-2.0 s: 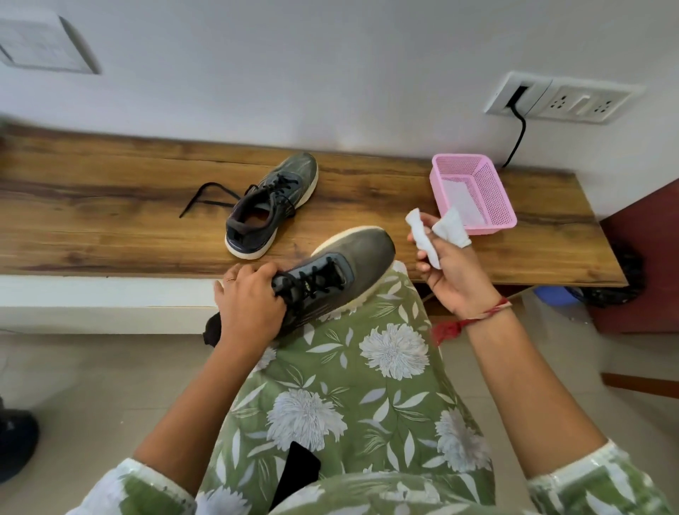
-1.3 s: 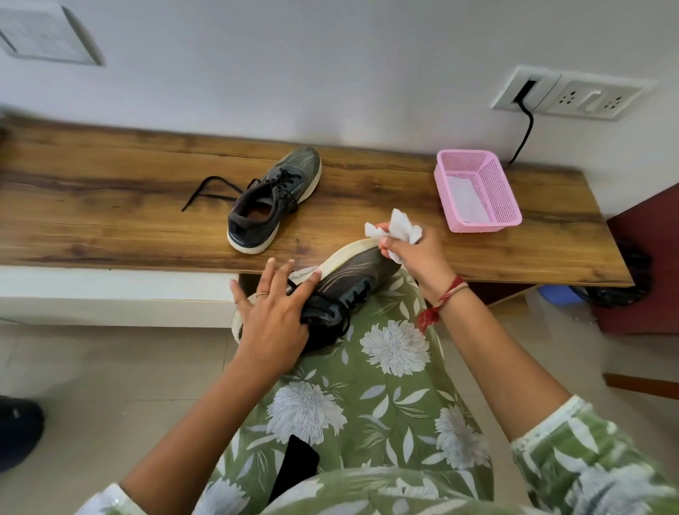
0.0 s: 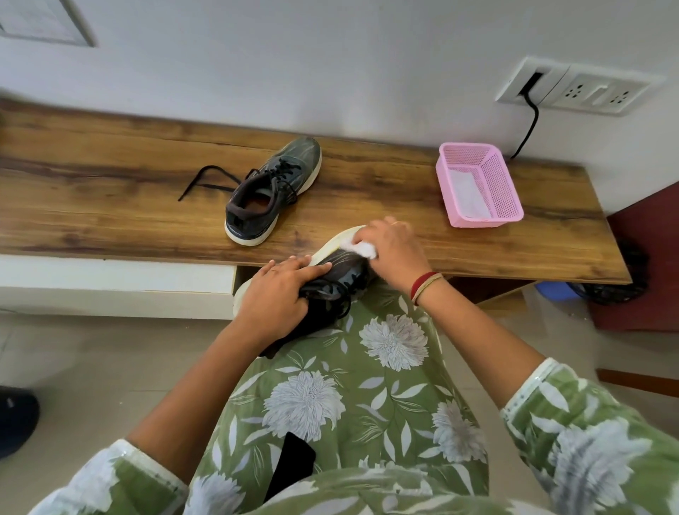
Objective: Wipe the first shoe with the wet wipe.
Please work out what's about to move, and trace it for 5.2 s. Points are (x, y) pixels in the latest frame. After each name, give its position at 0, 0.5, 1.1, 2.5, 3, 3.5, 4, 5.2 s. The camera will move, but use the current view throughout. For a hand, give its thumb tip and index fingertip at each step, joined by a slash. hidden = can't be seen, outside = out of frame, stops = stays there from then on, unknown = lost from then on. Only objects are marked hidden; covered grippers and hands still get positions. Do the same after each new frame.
crumpled white wet wipe: (360, 248) (357, 255) (342, 260) (345, 278) (349, 264) (368, 252) (429, 223) (404, 212)
left hand: (298, 292)/(329, 254) (303, 292)/(333, 255) (299, 292)/(334, 260) (295, 292)/(329, 269) (298, 297)/(333, 264) (300, 293)/(334, 264) (299, 282)/(330, 252) (304, 289)/(332, 260)
right hand: (371, 246)/(352, 237) (363, 242)/(340, 246) (346, 254)/(328, 258) (357, 277)/(339, 272) (360, 263)/(343, 256) (381, 254)/(364, 244) (416, 223)/(420, 218) (383, 226)/(386, 214)

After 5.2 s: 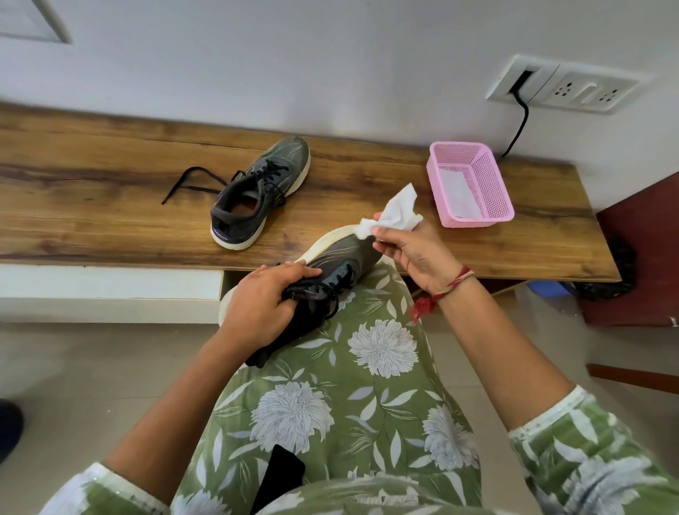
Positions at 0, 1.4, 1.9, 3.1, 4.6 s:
grey sneaker with black laces: (304, 291) (308, 292) (308, 292) (309, 291) (314, 278)
crumpled white wet wipe: (394, 216) (351, 255) (350, 270) (353, 259) (374, 228)
left hand: (291, 297)/(320, 266) (290, 302)/(325, 269) (288, 304)/(324, 269) (291, 304)/(325, 269) (293, 293)/(323, 252)
right hand: (372, 230)/(374, 218) (365, 263)/(351, 244) (339, 274)/(346, 260) (343, 265)/(352, 241) (397, 252)/(374, 223)

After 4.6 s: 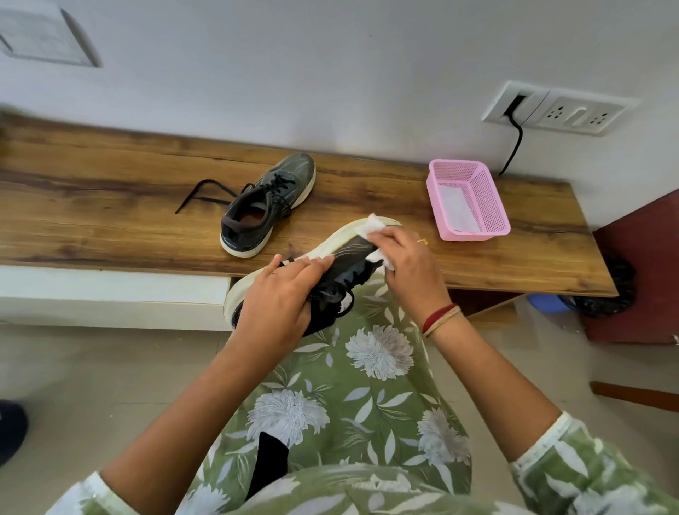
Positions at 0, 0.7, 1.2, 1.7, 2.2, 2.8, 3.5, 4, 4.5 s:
grey sneaker with black laces: (316, 281) (310, 265) (312, 263) (309, 273) (314, 270) (316, 271) (312, 269) (305, 278) (305, 282)
crumpled white wet wipe: (373, 237) (355, 231) (368, 226) (370, 230) (382, 214) (411, 211) (401, 214) (367, 242) (342, 258)
left hand: (296, 295)/(325, 258) (288, 278)/(308, 245) (286, 278)/(312, 245) (282, 285)/(309, 252) (288, 285)/(315, 245) (278, 284)/(305, 243) (288, 288)/(316, 244) (283, 294)/(310, 264) (303, 282)/(311, 266)
right hand: (394, 260)/(373, 233) (377, 253)/(354, 228) (378, 248)/(361, 222) (389, 246)/(369, 223) (395, 238)/(379, 208) (409, 214)/(407, 198) (404, 227)/(402, 193) (374, 241)/(360, 231) (336, 257)/(340, 244)

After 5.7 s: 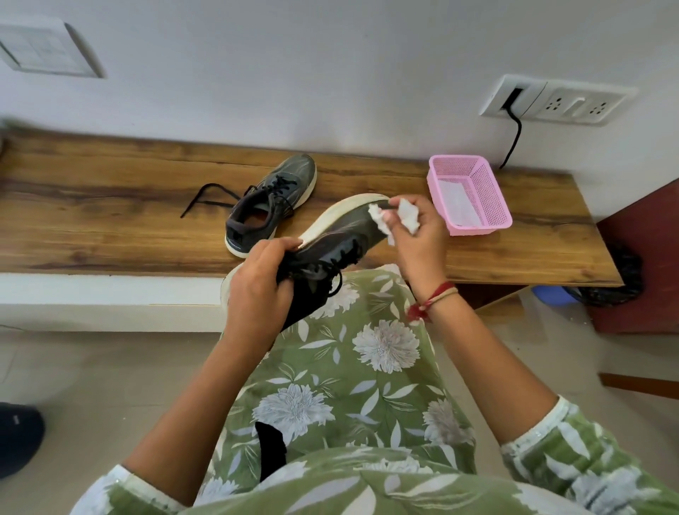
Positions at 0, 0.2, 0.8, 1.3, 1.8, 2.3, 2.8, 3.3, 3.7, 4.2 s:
grey sneaker with black laces: (311, 259) (310, 260) (314, 268) (313, 255) (312, 263) (317, 253) (311, 256) (280, 236) (288, 226) (300, 242)
crumpled white wet wipe: (395, 219) (335, 253) (335, 261) (408, 215) (333, 276) (334, 255) (323, 263) (374, 230) (319, 244) (310, 248)
left hand: (280, 277)/(297, 243) (283, 272)/(300, 244) (288, 282)/(304, 254) (285, 269)/(301, 244) (296, 262)/(308, 234) (282, 270)/(291, 209) (273, 252)/(277, 205) (254, 206)/(262, 200) (269, 185)/(277, 184) (270, 198)/(282, 157)
right hand: (386, 214)/(389, 204) (331, 257)/(324, 236) (337, 262)/(331, 250) (393, 213)/(399, 202) (317, 276)/(328, 270) (325, 247)/(338, 251) (310, 249)/(327, 251) (355, 197)/(360, 209) (276, 263)/(301, 204) (292, 235)/(305, 206)

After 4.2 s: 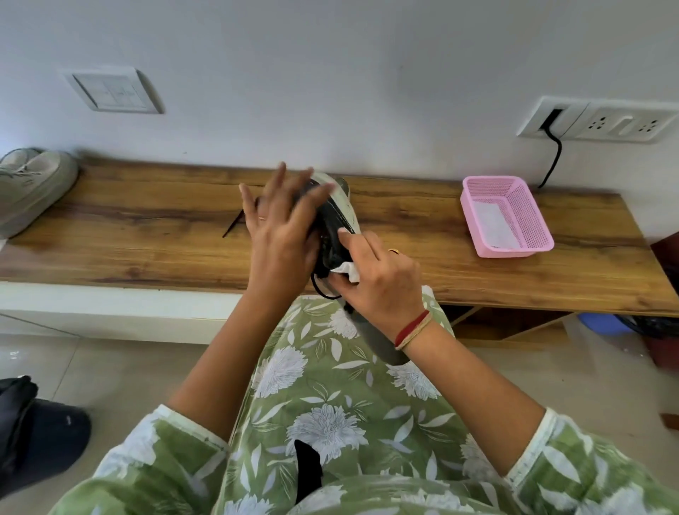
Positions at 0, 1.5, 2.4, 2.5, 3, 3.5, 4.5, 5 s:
grey sneaker with black laces: (337, 265) (338, 278) (349, 284) (348, 286) (342, 285) (333, 281) (349, 289) (352, 304)
crumpled white wet wipe: (347, 271) (322, 259) (341, 236) (337, 249) (340, 276) (340, 293) (388, 189) (357, 255)
left hand: (310, 223)/(324, 186) (325, 235)/(310, 213) (324, 238)/(327, 230) (323, 243)/(327, 232) (324, 246)/(328, 238) (317, 254)/(319, 242) (317, 252)/(316, 231) (330, 256)/(331, 239)
right hand: (331, 258)/(343, 231) (343, 252)/(325, 244) (349, 243)/(341, 228) (345, 258)/(333, 244) (360, 279)/(342, 270) (353, 286)/(337, 286) (382, 188)/(382, 177) (369, 259)/(349, 244)

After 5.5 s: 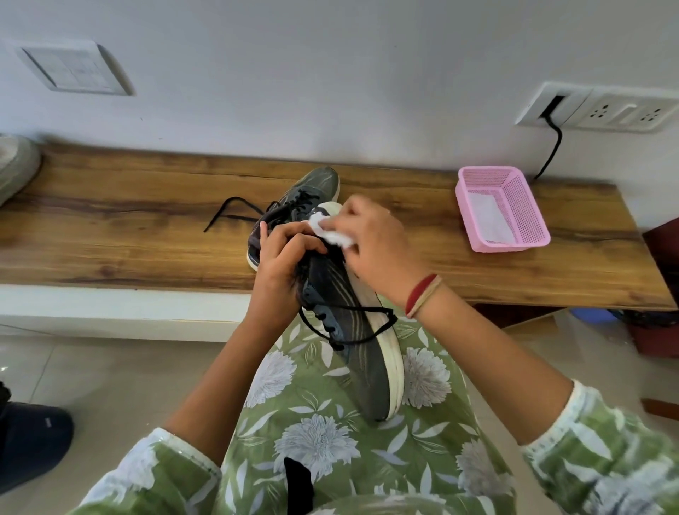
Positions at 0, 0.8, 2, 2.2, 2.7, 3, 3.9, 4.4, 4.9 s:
grey sneaker with black laces: (344, 308) (340, 311) (360, 330) (358, 327) (362, 335) (363, 335) (365, 341) (364, 343) (358, 338)
crumpled white wet wipe: (330, 231) (361, 274) (374, 253) (404, 242) (376, 260) (364, 230) (367, 253) (373, 256) (382, 261)
left hand: (322, 257)/(321, 246) (317, 262)/(319, 255) (353, 278)/(361, 276) (345, 276)/(354, 275) (357, 283)/(364, 284) (359, 284)/(367, 284) (364, 305)/(342, 245) (339, 271)/(338, 246) (326, 263)/(323, 246)
right hand: (343, 232)/(320, 216) (364, 275)/(347, 268) (389, 260)/(363, 249) (394, 237)/(380, 231) (388, 273)/(364, 253) (377, 228)/(357, 220) (377, 264)/(357, 243) (377, 251)/(361, 239) (386, 263)/(374, 254)

